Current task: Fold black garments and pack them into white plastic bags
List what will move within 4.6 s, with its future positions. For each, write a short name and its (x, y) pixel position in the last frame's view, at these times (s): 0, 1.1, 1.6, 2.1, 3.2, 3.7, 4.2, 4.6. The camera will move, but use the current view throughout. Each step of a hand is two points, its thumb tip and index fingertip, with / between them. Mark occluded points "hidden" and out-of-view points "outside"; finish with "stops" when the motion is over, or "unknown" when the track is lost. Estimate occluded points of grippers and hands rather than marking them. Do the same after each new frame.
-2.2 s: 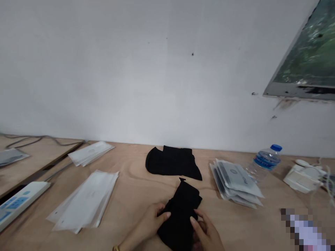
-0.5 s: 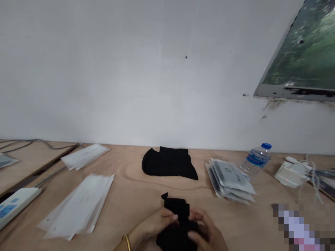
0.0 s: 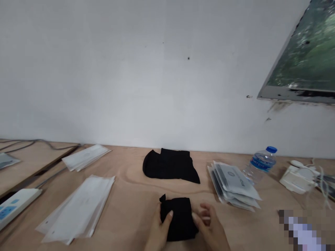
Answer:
black fabric garment: (179, 219) (181, 220) (183, 226) (185, 232) (180, 223) (177, 222) (174, 220) (182, 220)
white plastic ROCKBROS bag: (80, 208) (80, 208) (80, 208) (80, 208) (80, 208) (79, 211) (138, 226) (146, 212)
left hand: (171, 209)/(167, 200) (172, 212)/(172, 208) unknown
right hand: (192, 212)/(197, 205) (188, 217)/(196, 193) unknown

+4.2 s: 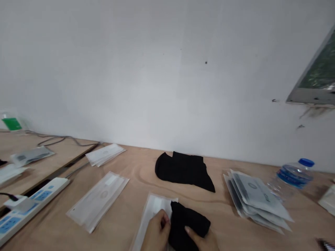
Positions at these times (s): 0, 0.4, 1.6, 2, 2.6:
black fabric garment: (187, 226) (196, 226) (179, 217) (178, 222) (177, 228)
white plastic ROCKBROS bag: (153, 224) (161, 212) (168, 219) (209, 208) (261, 194)
left hand: (171, 222)/(170, 227) (172, 224)/(179, 217) (184, 233)/(186, 233) unknown

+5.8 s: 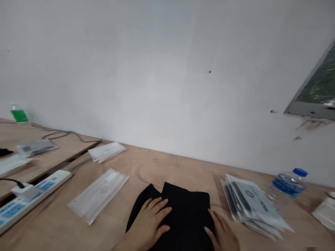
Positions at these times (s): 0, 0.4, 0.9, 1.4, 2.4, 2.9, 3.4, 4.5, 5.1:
black fabric garment: (177, 218) (176, 213) (176, 216) (177, 219) (177, 212) (173, 208) (172, 206) (174, 203) (178, 205)
left hand: (163, 229)/(168, 214) (166, 187)/(166, 182) (165, 182)/(165, 182) (183, 230)/(183, 204) (163, 214)/(164, 195) (138, 192)/(137, 188) (152, 193)/(152, 185) (163, 186)/(167, 186) (168, 201)/(175, 193)

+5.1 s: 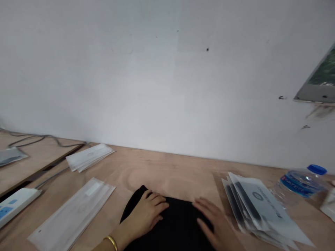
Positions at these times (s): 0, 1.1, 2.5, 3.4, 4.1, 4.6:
black fabric garment: (173, 224) (171, 231) (172, 232) outside (168, 230) (177, 231)
left hand: (161, 220)/(170, 208) outside/(165, 227) (158, 211)/(162, 201) (144, 247)/(148, 230) (133, 203)/(135, 195) (134, 199)/(130, 207)

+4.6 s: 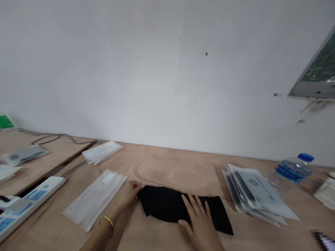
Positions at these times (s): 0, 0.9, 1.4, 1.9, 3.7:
black fabric garment: (182, 208) (184, 208) (186, 208) (188, 205) (191, 230)
left hand: (145, 184)/(142, 191) (143, 180)/(139, 190) (150, 185)/(147, 192) (175, 219)/(179, 205) (182, 207)/(192, 223)
right hand: (178, 217)/(179, 197) (159, 210)/(149, 198) (166, 221)/(166, 200) (193, 193)/(197, 184) (203, 231)/(195, 222)

